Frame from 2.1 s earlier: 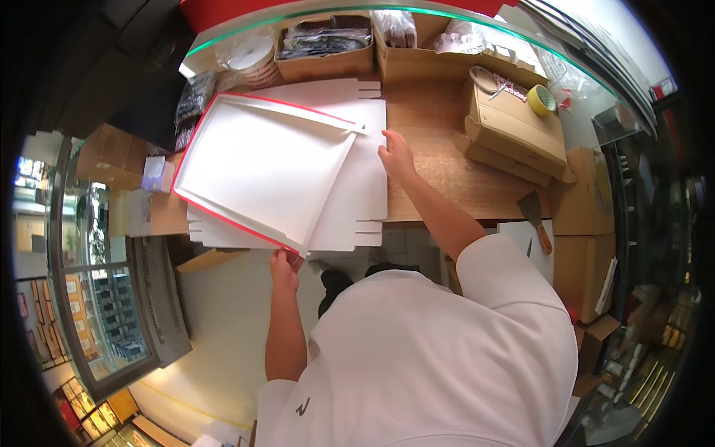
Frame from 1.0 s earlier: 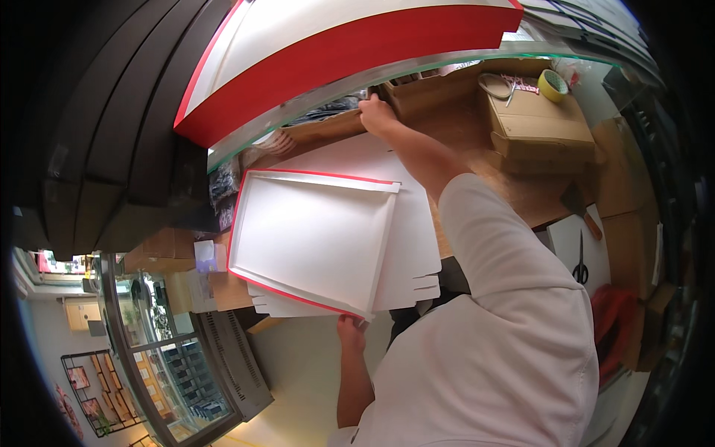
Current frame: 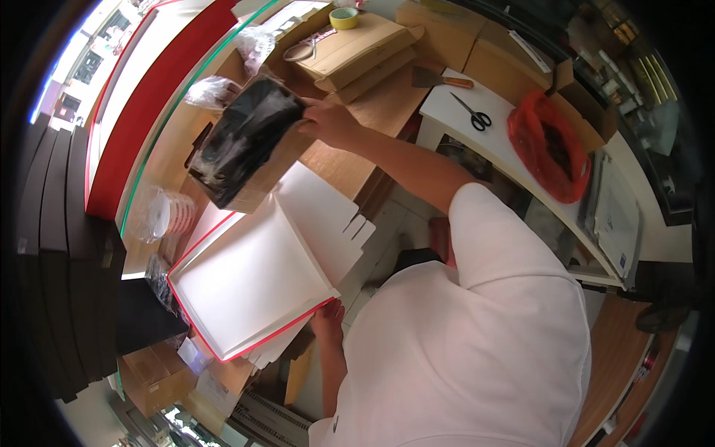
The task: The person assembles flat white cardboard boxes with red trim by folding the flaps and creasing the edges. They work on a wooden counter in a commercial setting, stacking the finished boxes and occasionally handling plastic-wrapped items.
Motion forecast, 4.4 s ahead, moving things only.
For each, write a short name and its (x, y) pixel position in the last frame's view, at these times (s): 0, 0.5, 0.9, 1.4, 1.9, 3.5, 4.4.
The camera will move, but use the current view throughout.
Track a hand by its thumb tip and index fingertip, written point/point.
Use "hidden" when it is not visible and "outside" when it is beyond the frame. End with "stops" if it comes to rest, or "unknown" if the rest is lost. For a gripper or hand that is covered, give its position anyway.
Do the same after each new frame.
shallow white box with red trim: (250, 279) (246, 274) (246, 274) (230, 294) stops
small cardboard box of black wrapped items: (251, 143) (410, 101) (413, 81) stops
stack of paper plates in plastic bag: (168, 213) (168, 213) (168, 213) (168, 213) (168, 213) (170, 213) (268, 127)
stack of flat white cardboard blanks: (318, 223) (318, 223) (318, 223) (318, 223) (318, 223) (300, 208) (313, 204)
left hand: (321, 303)/(326, 298) (314, 301)/(318, 294) (314, 297)/(319, 292) (283, 289)/(293, 288) (177, 252)/(180, 252) (146, 229)/(151, 226) (212, 143)/(223, 143)
right hand: (301, 131)/(309, 124) (450, 122)/(457, 121) (456, 95)/(458, 92) (463, 93)/(464, 82) (473, 91)/(478, 73) (360, 214)/(359, 216) (348, 222)/(344, 223)

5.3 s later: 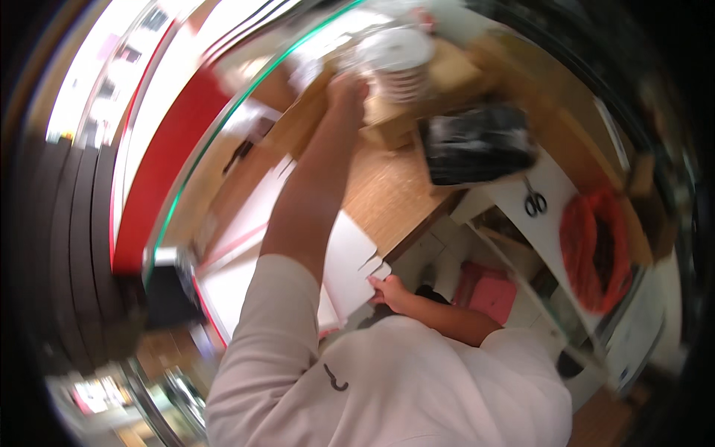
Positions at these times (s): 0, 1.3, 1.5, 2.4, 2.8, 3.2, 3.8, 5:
clear plastic packet of dark items: (190, 271) (190, 271) (190, 271) (193, 270) (216, 359) (205, 346) stops
stack of flat white cardboard blanks: (341, 263) (263, 372) (255, 370) (247, 350) (247, 350) (247, 350) (247, 350) (302, 265)
left hand: (355, 74)/(358, 74) (292, 350)/(298, 343) (286, 349)/(292, 344) (282, 381)/(285, 377) (231, 375)/(235, 367) (216, 363)/(218, 359) (279, 358)/(282, 357) (262, 348)/(262, 352)
right hand: (370, 277)/(367, 277) (231, 273)/(236, 263) (201, 265)/(205, 248) (198, 260)/(202, 255) (226, 349)/(233, 335) (250, 323)/(246, 310) (335, 244)/(347, 223) (374, 230)/(375, 221)

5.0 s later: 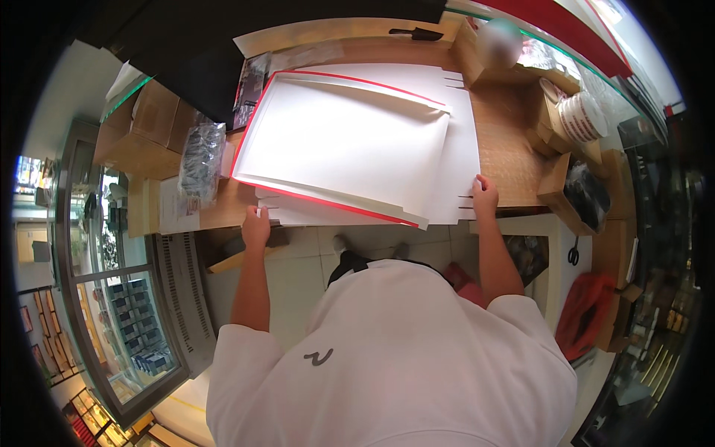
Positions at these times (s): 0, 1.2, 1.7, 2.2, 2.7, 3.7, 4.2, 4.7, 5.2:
shallow white box with red trim: (341, 145) (373, 135) (377, 144) (378, 155) (376, 144) (378, 145) (378, 149) stops
stack of flat white cardboard blanks: (441, 156) (460, 148) stops
left hand: (263, 208)/(256, 212) (309, 158)/(299, 150) (313, 193)/(303, 191) (300, 206)/(303, 202) (304, 217)/(306, 212) (321, 212)/(312, 215) (318, 211)/(311, 214) (316, 213)/(313, 213) (318, 216)/(326, 209)
right hand: (473, 182)/(475, 176) (463, 190)/(461, 187) (440, 190)/(447, 185) (451, 193)/(448, 188) (461, 199)/(455, 193) (442, 200)/(443, 203) stops

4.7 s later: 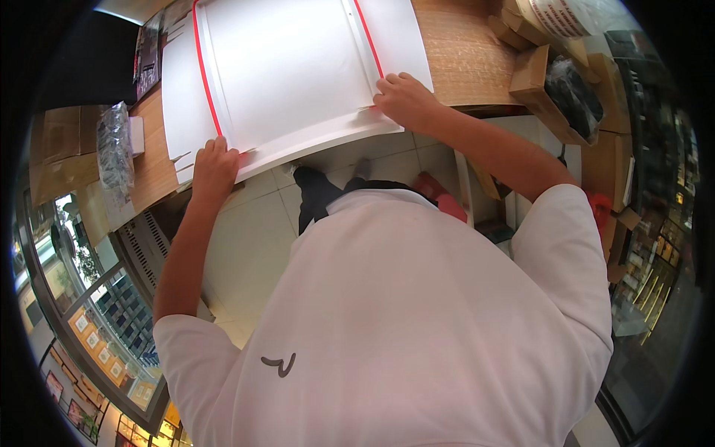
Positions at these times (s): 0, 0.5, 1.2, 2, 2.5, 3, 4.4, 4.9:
shallow white box with red trim: (290, 65) (291, 67) (292, 67) (288, 63) (292, 56) (292, 55) (317, 47) (315, 41)
left hand: (234, 156)/(231, 157) (235, 159)/(243, 148) (238, 157)/(243, 148) (253, 169)/(245, 156) (232, 149)/(240, 144) (237, 147)/(240, 142) (298, 150)/(298, 149) (281, 154)/(285, 149)
right hand: (388, 104)/(384, 102) (385, 108)/(381, 106) (385, 111)/(381, 110) (381, 132)/(380, 114) (385, 111)/(380, 105) (380, 101)/(364, 100) (335, 137)/(330, 137) (333, 138)/(331, 138)

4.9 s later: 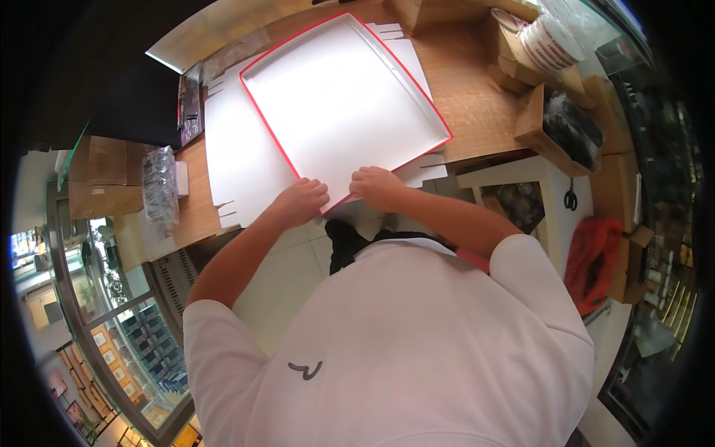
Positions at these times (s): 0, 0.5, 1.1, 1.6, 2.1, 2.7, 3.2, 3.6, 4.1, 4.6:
shallow white box with red trim: (341, 106) (344, 104) (352, 101) (321, 106) (310, 107) (309, 103) (315, 110) (383, 99) (597, 195) hidden
left hand: (315, 208)/(319, 204) (322, 208)/(329, 199) (327, 198)/(326, 195) (293, 188)/(291, 186) (340, 181)/(339, 181) (342, 185)/(341, 184) (251, 192)/(243, 190) (326, 222)/(313, 204) (381, 210)/(385, 198) (382, 205)/(384, 199)
right hand: (360, 195)/(359, 194) (369, 192)/(367, 191) (363, 183)/(361, 182) (380, 174)/(375, 173) (380, 187)/(370, 173) (371, 193)/(369, 177) (388, 171)/(392, 164) (485, 185)/(485, 160) (629, 312)/(632, 291) unknown

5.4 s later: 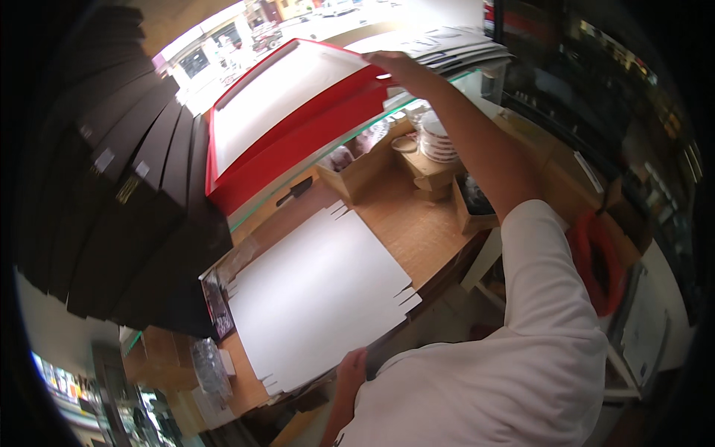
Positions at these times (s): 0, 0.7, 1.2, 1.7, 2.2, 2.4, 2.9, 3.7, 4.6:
shallow white box with red trim: (290, 106) (290, 95) (303, 88) (277, 97) (310, 69) (382, 45) (664, 281) (654, 355) (655, 322)
deep red box with white interior: (302, 151) (302, 151) (311, 128) (297, 137) (305, 140) (382, 146) (622, 332) (627, 348) (631, 315)
left hand: (364, 356)/(363, 352) (359, 350)/(360, 347) (369, 351)/(368, 348) (371, 362)/(371, 357) (349, 381)/(351, 377) (353, 382)/(355, 378) (384, 372)/(387, 367) unknown
right hand: (360, 58)/(358, 63) (351, 85)/(368, 108) (353, 72)/(349, 91) (358, 66)/(344, 78) (421, 70)/(404, 72) (526, 95)/(501, 79) (653, 392)/(659, 363) (617, 390)/(619, 396) (629, 312)/(625, 319)

